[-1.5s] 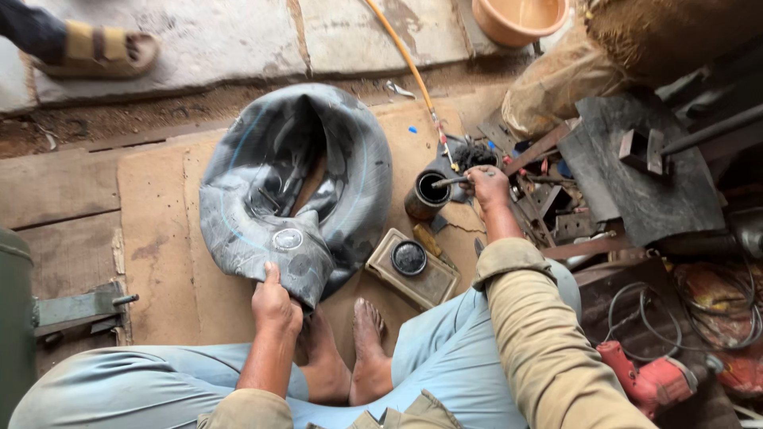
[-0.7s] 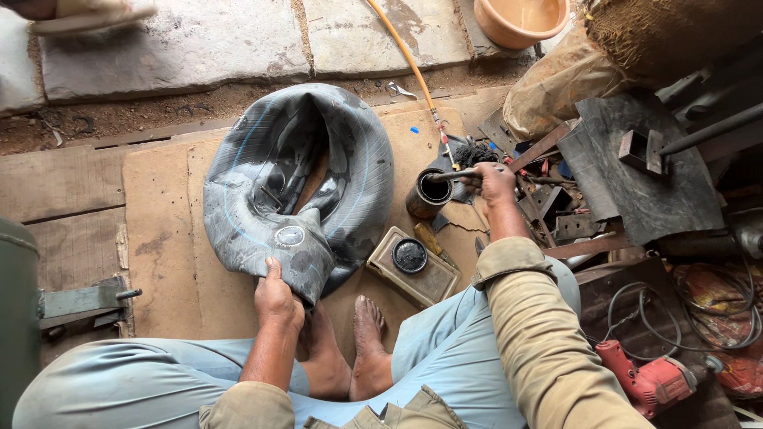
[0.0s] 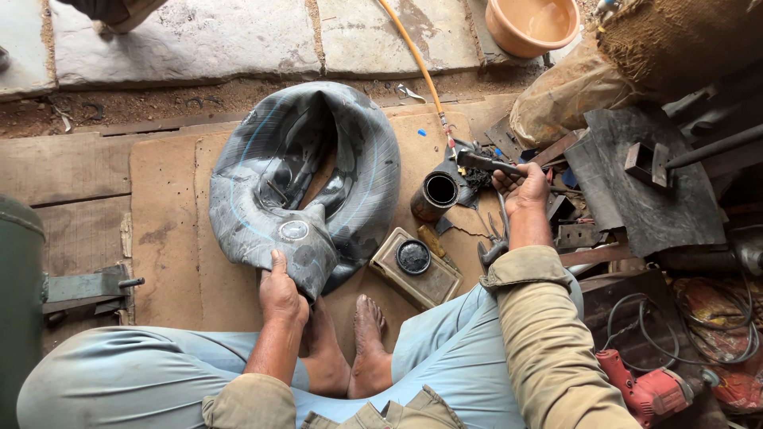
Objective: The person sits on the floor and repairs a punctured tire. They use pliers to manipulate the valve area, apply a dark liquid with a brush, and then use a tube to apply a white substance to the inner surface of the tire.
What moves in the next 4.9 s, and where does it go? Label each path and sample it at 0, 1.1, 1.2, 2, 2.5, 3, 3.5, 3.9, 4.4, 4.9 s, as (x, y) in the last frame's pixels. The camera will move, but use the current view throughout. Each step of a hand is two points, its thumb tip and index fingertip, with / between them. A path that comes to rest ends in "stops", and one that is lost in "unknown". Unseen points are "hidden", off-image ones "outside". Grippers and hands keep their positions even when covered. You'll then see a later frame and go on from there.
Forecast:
gray rubber inner tube: (304, 186) (300, 184) (300, 185) (298, 184) (296, 183) (293, 186) (291, 186) (271, 193) (287, 186) (285, 185)
dark-handled brush: (492, 164) (490, 165) (490, 166) (484, 159) (381, 193) (334, 232) (329, 229) (300, 243) (317, 241) (315, 232)
left hand: (274, 251)/(281, 243) (272, 252)/(279, 243) (272, 252)/(280, 243) (272, 253)/(284, 245) (268, 250)/(284, 240) (266, 251)/(283, 241) (267, 251)/(283, 240) (254, 257)/(272, 251) (264, 253)/(280, 242) (264, 253)/(280, 242)
right hand: (522, 166)/(515, 166) (518, 167)/(509, 166) (517, 167)/(506, 164) (520, 160)/(513, 156) (408, 180)/(404, 181) (355, 216)/(352, 215) (347, 216)/(345, 213) (314, 234)/(312, 229) (325, 233)/(322, 229) (325, 226)/(323, 221)

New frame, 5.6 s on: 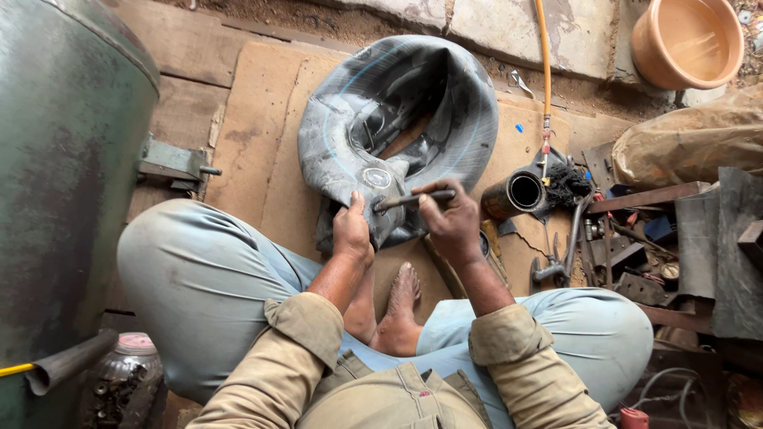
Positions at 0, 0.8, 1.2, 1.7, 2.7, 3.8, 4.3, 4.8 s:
gray rubber inner tube: (398, 136) (399, 138) (382, 135) (398, 134) stops
left hand: (354, 193)/(371, 193) (355, 194)/(368, 192) (342, 195)/(356, 196) (351, 190)/(366, 189) stops
right hand: (425, 196)/(423, 191) (427, 190)/(428, 184) (417, 189)/(415, 184) (438, 189)/(436, 186) (426, 189)/(425, 185) (431, 181)/(433, 178) (431, 181)/(434, 183) (426, 185)/(430, 188)

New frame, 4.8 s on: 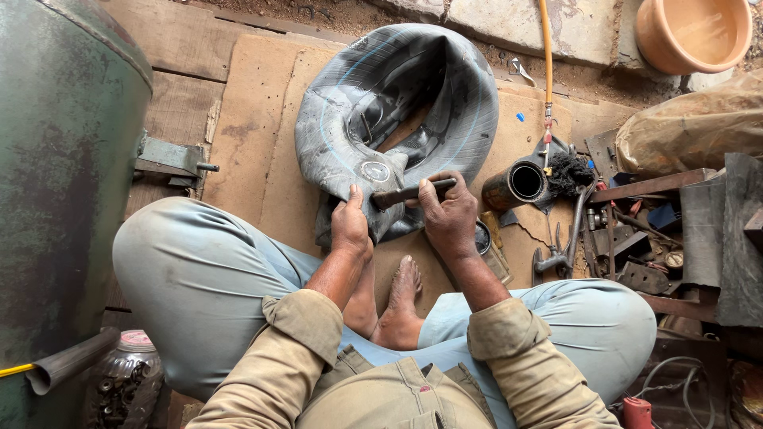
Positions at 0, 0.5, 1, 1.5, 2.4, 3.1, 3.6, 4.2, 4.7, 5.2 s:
gray rubber inner tube: (397, 126) (396, 128) (396, 126) (397, 126) (400, 127) (406, 137) (407, 135) (407, 134) (401, 139) (411, 148)
dark-handled brush: (412, 193) (417, 190) (418, 190) (423, 187) (416, 190) (441, 203) (425, 197) (438, 193) (447, 189) (495, 178)
left hand: (350, 185)/(367, 186) (350, 186)/(367, 187) (349, 185)/(365, 185) (350, 185)/(365, 185) (350, 188)/(367, 189) (358, 191)/(364, 208) (353, 190)/(366, 185) (350, 188)/(364, 185) (349, 190)/(364, 192) (358, 194)/(371, 194)
right hand: (425, 181)/(428, 183) (428, 178)/(429, 183) (433, 178)/(434, 180) (433, 176)/(435, 180) (429, 180)/(433, 181) (444, 196)/(448, 193) (436, 193)/(432, 191) (462, 179)/(462, 179) (480, 179)/(468, 187) (520, 189)/(511, 179)

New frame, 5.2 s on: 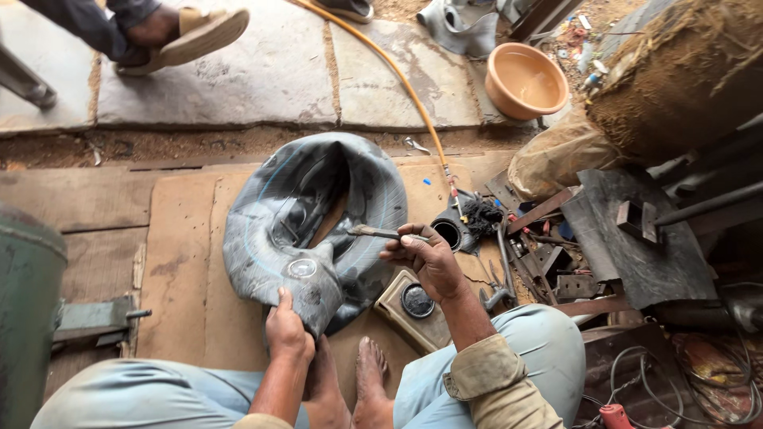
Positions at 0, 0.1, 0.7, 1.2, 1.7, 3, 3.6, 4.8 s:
dark-handled brush: (387, 235) (393, 236) (439, 190) (535, 100) outside hidden (398, 205) (324, 287)
left hand: (279, 287)/(294, 282) (280, 287)/(295, 283) (285, 289)/(299, 283) (294, 279)/(307, 278) (292, 278)/(307, 277) (289, 281)/(306, 281) (288, 281)/(306, 276) (274, 288)/(291, 280)
right hand: (410, 237)/(401, 231) (417, 231)/(406, 233) (441, 214)/(433, 203) (546, 103)/(526, 105) (606, 26)/(589, 41) (592, 26)/(576, 41) (411, 209)/(407, 219) (329, 296)/(327, 282)

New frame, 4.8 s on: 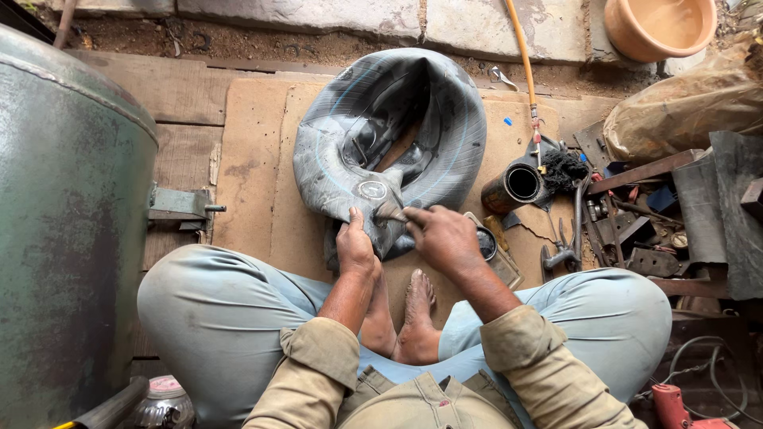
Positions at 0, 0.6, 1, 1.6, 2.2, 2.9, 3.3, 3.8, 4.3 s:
dark-handled brush: (405, 217) (507, 198) (517, 209) hidden hidden hidden hidden hidden hidden
round tin lid: (484, 243) (484, 243) (484, 243) (484, 243) (467, 244) (525, 175) (509, 179) hidden hidden
left hand: (351, 208)/(366, 205) (367, 209)/(316, 203) (462, 190)/(445, 172) (459, 232)/(452, 209) (458, 226)/(445, 203) (454, 245)/(444, 220) (460, 244)/(450, 218) (472, 238)/(463, 216) (475, 234)/(466, 213)
right hand: (409, 226)/(408, 212) (518, 192)/(506, 204) (519, 210)/(511, 207) (642, 228)/(638, 229) (460, 263)/(465, 216) (508, 187)/(543, 177) (481, 185)/(526, 159) (495, 157)/(534, 134) (499, 156)/(528, 139)

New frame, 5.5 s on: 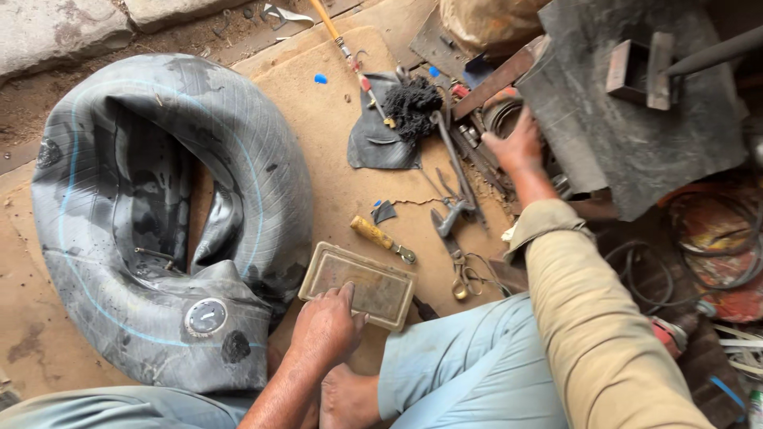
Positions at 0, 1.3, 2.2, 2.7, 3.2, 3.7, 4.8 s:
dark adhesive tin can: (501, 125) (538, 146) stops
round tin lid: (509, 118) (554, 138) stops
rectangular plastic box with lid: (358, 286) (379, 335) (366, 297) (377, 302) (392, 337) (381, 384) (381, 384)
yellow-handled patch roller: (379, 237) (544, 237) (374, 313) (383, 307) stops
white roll of patch material: (513, 235) (513, 235) (513, 235) (546, 224) (481, 250) (440, 367) (333, 322)
left hand: (365, 318)/(347, 286) (352, 259)/(319, 230) (332, 287)/(304, 279) (341, 277)/(314, 252) (365, 267)/(344, 242) (399, 262)/(404, 272) (329, 237)/(345, 232)
right hand: (483, 136)/(530, 100) (517, 235)/(524, 220) (382, 293)/(389, 275) (495, 240)/(497, 236) (486, 241)/(488, 240) (482, 373)/(472, 363) (450, 261)/(458, 267)

